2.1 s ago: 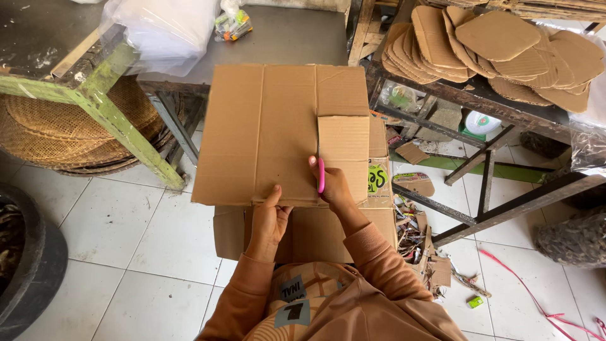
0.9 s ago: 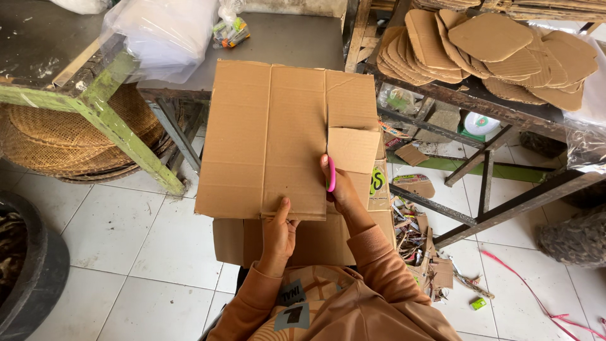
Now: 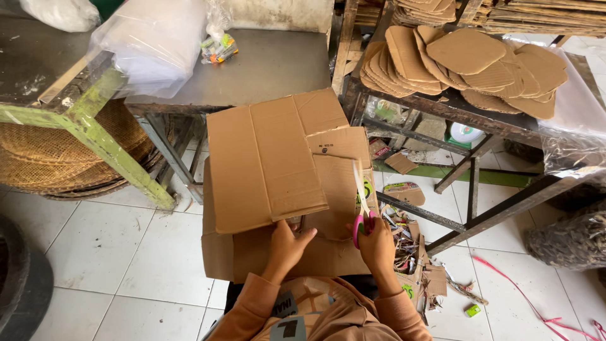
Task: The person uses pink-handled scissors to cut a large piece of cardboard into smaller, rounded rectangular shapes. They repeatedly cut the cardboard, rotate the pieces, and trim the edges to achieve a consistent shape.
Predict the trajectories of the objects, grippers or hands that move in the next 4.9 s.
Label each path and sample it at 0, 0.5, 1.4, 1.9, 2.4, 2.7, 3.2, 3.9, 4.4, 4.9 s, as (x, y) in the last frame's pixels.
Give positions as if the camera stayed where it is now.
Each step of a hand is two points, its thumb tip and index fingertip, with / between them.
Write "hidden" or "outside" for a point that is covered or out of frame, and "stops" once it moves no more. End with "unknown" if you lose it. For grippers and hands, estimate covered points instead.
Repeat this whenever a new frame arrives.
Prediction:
pink-handled scissors: (363, 208) (377, 235) (386, 235) (380, 243) (389, 242) (397, 244) (439, 236) (421, 231) (373, 245) (378, 243)
small rounded cardboard piece: (336, 194) (352, 201) (339, 215) (346, 218) (353, 215) (352, 208) (352, 200) (345, 200) (324, 189) (325, 190)
left hand: (314, 229)/(293, 217) (341, 228)/(321, 211) (305, 193)/(306, 192) (317, 194)/(317, 182) (325, 191)/(327, 176) (333, 183)/(339, 169) (340, 172)/(346, 163) (365, 247)/(363, 238) (336, 224)/(336, 217) (336, 225)/(338, 219)
right hand: (349, 224)/(370, 227) (365, 248)/(377, 247) (367, 254)/(372, 238) (360, 262)/(370, 247) (374, 258)/(371, 256) (387, 266)/(379, 253) (412, 247)/(411, 241) (385, 233)/(391, 231) (359, 264)/(358, 244) (366, 256)/(366, 258)

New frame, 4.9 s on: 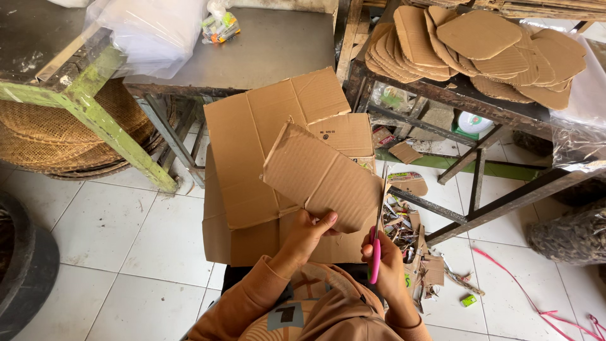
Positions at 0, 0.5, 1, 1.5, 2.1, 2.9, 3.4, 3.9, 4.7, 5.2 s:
pink-handled scissors: (377, 232) (381, 232) (410, 220) (361, 243) (366, 238) (410, 220) (372, 238) (377, 234) (380, 231) (384, 232)
small rounded cardboard piece: (324, 177) (330, 174) (341, 170) (319, 157) (321, 159) (360, 190) (338, 209) (340, 212) (332, 205) (321, 198)
left hand: (334, 213)/(337, 208) (333, 214)/(328, 208) (326, 198)/(323, 188) (294, 183)/(300, 187) (300, 186)/(304, 189) (327, 200)/(328, 208) (309, 188)/(309, 191) (315, 188)/(313, 192) (317, 181)/(309, 184) (325, 169)/(315, 168)
right hand: (364, 245)/(364, 247) (375, 254)/(365, 248) (390, 236)/(382, 231) (343, 259)/(355, 246) (351, 252)/(362, 257) (376, 234)/(381, 236) (357, 253)/(362, 241) (361, 254)/(366, 242) (364, 246)/(365, 250) (366, 244)/(369, 253)

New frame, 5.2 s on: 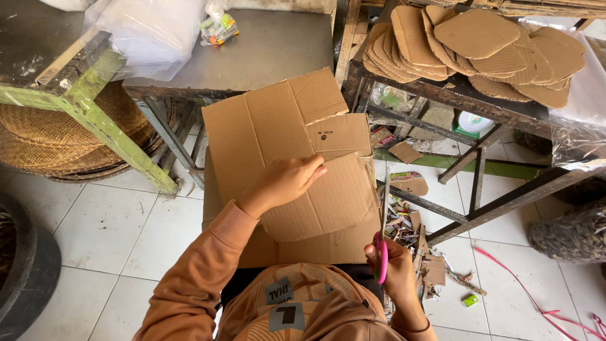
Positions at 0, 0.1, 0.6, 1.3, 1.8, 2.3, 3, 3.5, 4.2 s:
pink-handled scissors: (383, 232) (395, 227) (434, 217) (365, 232) (367, 227) (375, 234) (384, 235) (387, 235) (400, 232)
small rounded cardboard piece: (320, 199) (323, 199) (359, 180) (309, 174) (303, 175) (321, 184) (327, 195) (325, 182) (356, 158)
left hand: (323, 170)/(313, 169) (328, 175)/(318, 172) (351, 234)/(322, 213) (339, 200)/(342, 204) (334, 201)/(339, 203) (344, 216)/(346, 213) (341, 228)/(345, 223) (331, 223)/(334, 209) (337, 166)/(331, 172)
right hand: (366, 245)/(369, 253) (373, 239)/(371, 243) (394, 213)/(401, 215) (351, 254)/(345, 238) (353, 246)/(357, 249) (363, 245)/(358, 247) (377, 251)/(368, 256) (376, 250)/(373, 255) (384, 245)/(386, 260)

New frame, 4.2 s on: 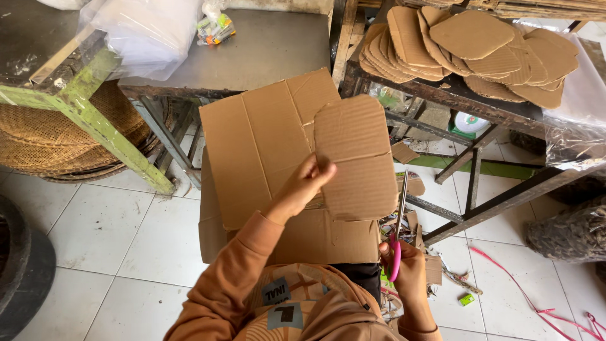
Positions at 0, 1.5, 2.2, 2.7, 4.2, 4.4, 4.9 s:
pink-handled scissors: (398, 232) (385, 236) (397, 227) (405, 213) (347, 236) (337, 248) (317, 235)
large cardboard sheet: (264, 147) (264, 147) (264, 147) (264, 147) (246, 141) (226, 128) (236, 112)
small rounded cardboard piece: (355, 158) (338, 207) (335, 197) (347, 182) (434, 40) stops
left hand: (336, 166)/(330, 172) (317, 187)/(311, 189) (332, 173)/(323, 172) (320, 164)/(329, 166) (218, 189)/(213, 182) (217, 185)/(215, 179) (226, 188)/(226, 177)
right hand: (382, 245)/(384, 259) (372, 248)/(371, 244) (379, 237)/(378, 248) (374, 229)/(377, 224) (342, 252)/(333, 247) (331, 261)/(323, 262) (312, 254)/(308, 251)

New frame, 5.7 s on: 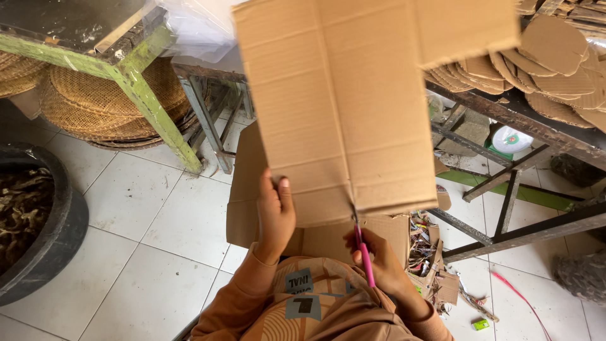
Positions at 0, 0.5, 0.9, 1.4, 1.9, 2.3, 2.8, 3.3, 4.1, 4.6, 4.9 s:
pink-handled scissors: (359, 232) (365, 232) (366, 229) (365, 223) (378, 256) (368, 246) (366, 245) (367, 233) (375, 246) (400, 265) (371, 265)
large cardboard sheet: (346, 99) (354, 99) (366, 102) (358, 102) (264, 67) (354, 80) (374, 94) (376, 124) (363, 152) (262, 75) (341, 126)
left hand: (285, 180)/(278, 167) (291, 184)/(279, 168) (294, 187)/(284, 170) (286, 176)/(286, 164) (215, 126)/(218, 124) (251, 136)/(250, 130) (273, 147)/(273, 147) (284, 163)/(290, 162) (283, 174)/(292, 176) (201, 153)/(204, 149) (256, 181)/(253, 177)
right hand: (349, 251)/(347, 240) (353, 248)/(356, 251) (359, 245)/(351, 241) (351, 240)/(358, 246) (390, 280)/(364, 273) (390, 264)/(365, 280) (383, 261)/(363, 271) (363, 259)/(362, 242) (377, 256)/(380, 250) (446, 295)/(391, 291) (406, 281)/(377, 299)

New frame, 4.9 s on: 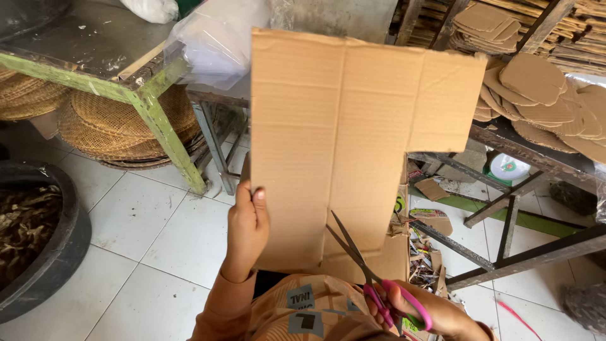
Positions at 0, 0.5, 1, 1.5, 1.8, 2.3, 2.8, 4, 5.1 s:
pink-handled scissors: (369, 275) (378, 257) (369, 250) (369, 234) (365, 230) (369, 216) (353, 231) (357, 241) (360, 231)
large cardboard sheet: (341, 142) (379, 161) (365, 154) (375, 154) (373, 154) (376, 156) (368, 165) (332, 183) (333, 160)
left hand: (262, 191)/(259, 188) (303, 206)/(303, 211) (297, 201)/(296, 206) (301, 205)/(296, 209) (301, 206)/(295, 205) (306, 207)/(297, 204) (285, 185)/(288, 185) (337, 222)/(336, 227) (338, 192)/(341, 192)
right hand: (402, 289)/(375, 309) (380, 276)/(366, 264) (366, 265)/(367, 276) (366, 245)/(364, 257) (360, 244)/(364, 261) (363, 226)/(364, 244) (353, 242)/(346, 252) (366, 238)/(345, 260) (366, 236)/(350, 258)

